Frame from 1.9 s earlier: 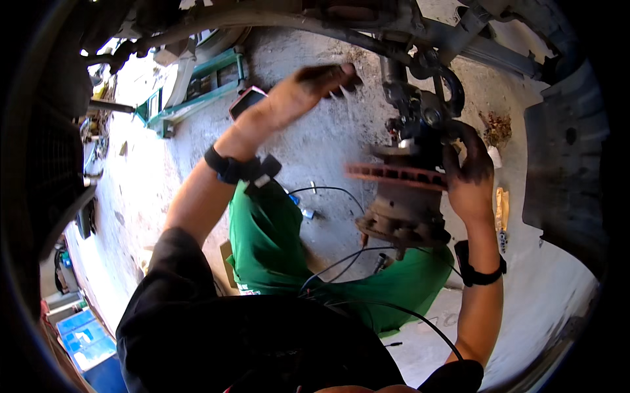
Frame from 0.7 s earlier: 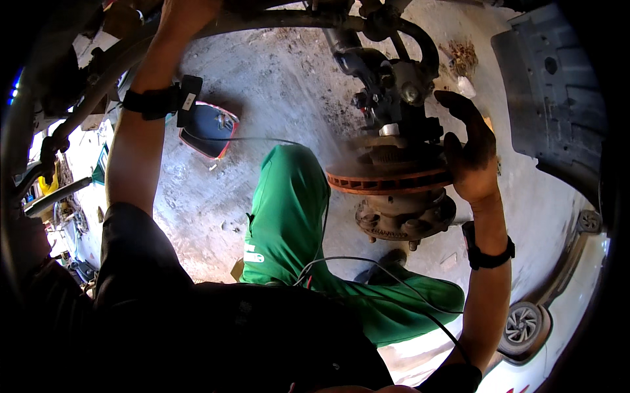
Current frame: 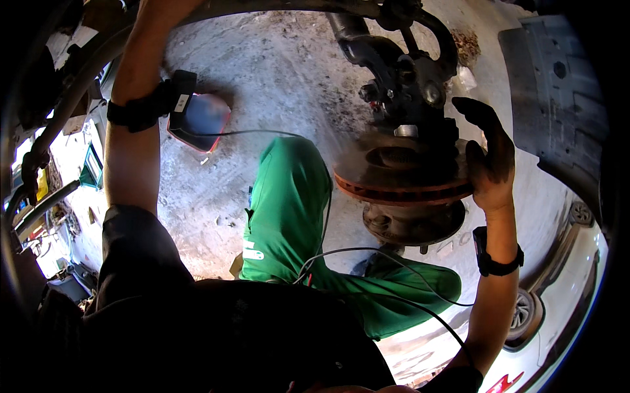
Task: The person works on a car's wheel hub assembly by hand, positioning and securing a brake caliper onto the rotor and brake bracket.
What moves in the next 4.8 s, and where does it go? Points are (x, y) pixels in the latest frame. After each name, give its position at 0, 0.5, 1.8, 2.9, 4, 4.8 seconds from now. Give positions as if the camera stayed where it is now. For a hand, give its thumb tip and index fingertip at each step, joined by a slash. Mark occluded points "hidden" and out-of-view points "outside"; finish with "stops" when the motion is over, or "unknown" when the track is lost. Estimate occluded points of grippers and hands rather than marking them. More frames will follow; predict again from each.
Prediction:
right hand: (474, 143)/(466, 104) (472, 141)/(464, 115) (478, 139)/(466, 98) (571, 185)/(566, 163) (582, 213)/(570, 182) outside

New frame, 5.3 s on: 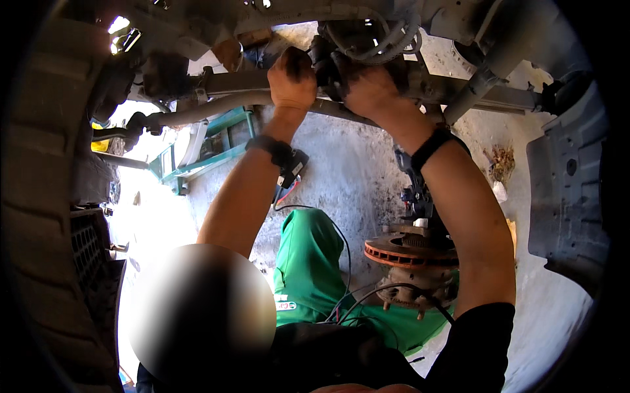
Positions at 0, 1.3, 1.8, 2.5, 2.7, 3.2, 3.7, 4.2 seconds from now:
grey metal brake caliper: (356, 54) (358, 55) (351, 67) (376, 70) (368, 71) (335, 78) hidden hidden
right hand: (343, 74)/(336, 49) (347, 80)/(338, 58) (340, 70)/(331, 50) (378, 79)/(369, 68) (363, 86)/(352, 65) (335, 67)/(336, 49) (335, 83)/(342, 77) (339, 81)/(340, 75)

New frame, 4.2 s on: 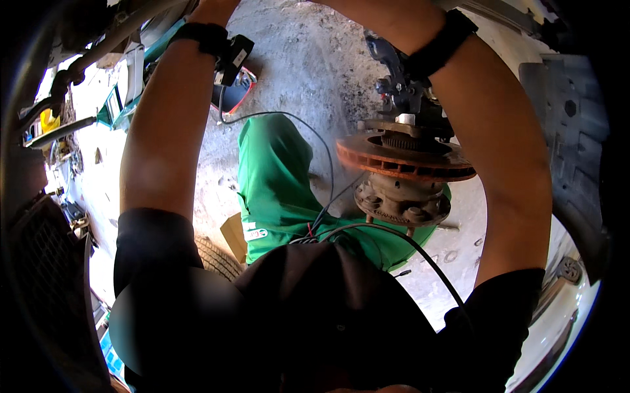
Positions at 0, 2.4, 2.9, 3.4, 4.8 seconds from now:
grey metal brake caliper: hidden (373, 31) (376, 7) hidden (463, 93)
left hand: outside outside/(391, 17) outside/(393, 11) outside/(389, 2) (362, 51)/outside
right hand: outside (365, 3)/outside (386, 14)/outside (391, 39)/outside (498, 142)/(526, 147)

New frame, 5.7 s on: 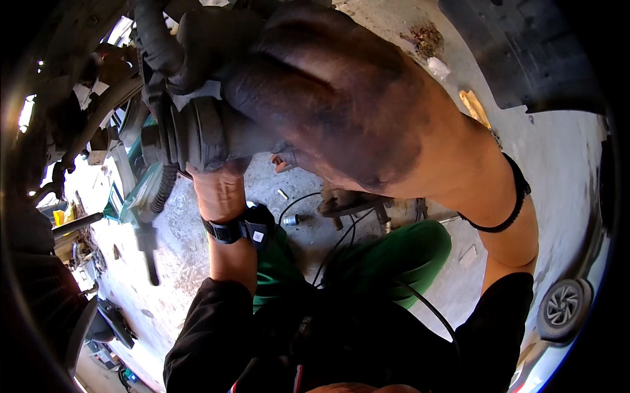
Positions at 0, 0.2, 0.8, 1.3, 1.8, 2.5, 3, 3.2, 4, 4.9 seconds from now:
grey metal brake caliper: (212, 103) (178, 128) (173, 142) (224, 167) (234, 156) (246, 154) (232, 159) (226, 162) (223, 159) (227, 166)
left hand: (157, 108)/(190, 57) (135, 138)/(163, 74) (168, 153)/(192, 118) (212, 137)/(245, 109) (215, 137)/(247, 115) (209, 163)/(234, 145) (241, 189)/(240, 166) (254, 196)/(248, 171) unknown
right hand: (262, 136)/(243, 100) (223, 182)/(185, 153) (178, 214)/(167, 193) (218, 164)/(227, 148) (234, 160)/(249, 144) (279, 244)/(290, 226) (288, 229)/(319, 187) (282, 234)/(310, 190) (272, 252)/(287, 208) (282, 257)/(290, 211)

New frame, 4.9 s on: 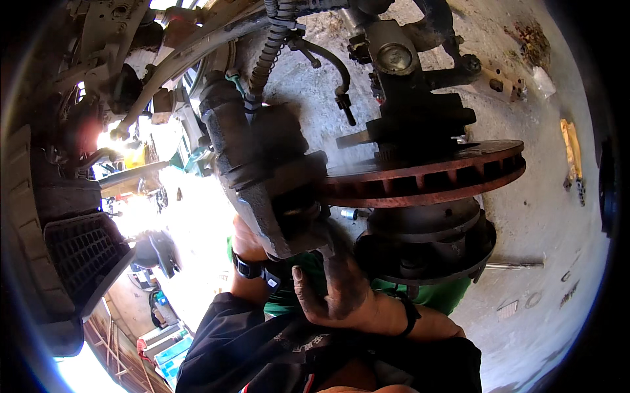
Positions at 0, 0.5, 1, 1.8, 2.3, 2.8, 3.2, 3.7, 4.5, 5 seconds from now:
grey metal brake caliper: (266, 172) (262, 174) (270, 158) (276, 149) (289, 150) (334, 149) (358, 152) (350, 184) (385, 176) (396, 178)
right hand: (302, 277)/(319, 241) (301, 269)/(313, 239) (301, 256)/(307, 238) (300, 259)/(311, 237) (304, 264)/(330, 233) (356, 297)/(361, 292) (392, 258)/(408, 244) (388, 244)/(411, 230) (448, 280)/(461, 268) (527, 245)/(530, 228)

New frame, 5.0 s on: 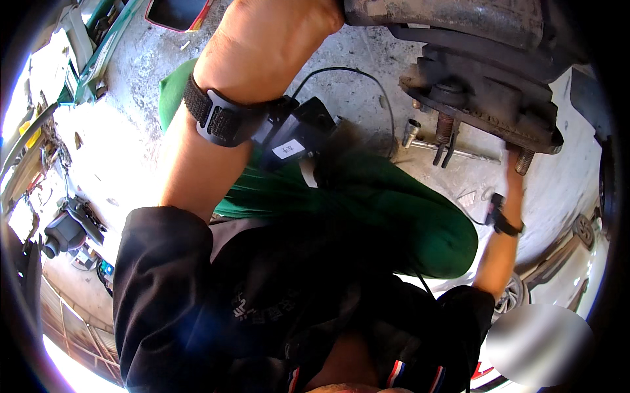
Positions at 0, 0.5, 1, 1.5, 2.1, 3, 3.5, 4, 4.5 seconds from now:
grey metal brake caliper: (458, 20) (418, 0) outside outside outside (386, 0) (364, 16) outside outside
right hand: (511, 144)/(513, 129) (316, 145)/(299, 136) (311, 145)/(297, 151) (314, 110)/(296, 104) (400, 95)/(395, 86) unknown

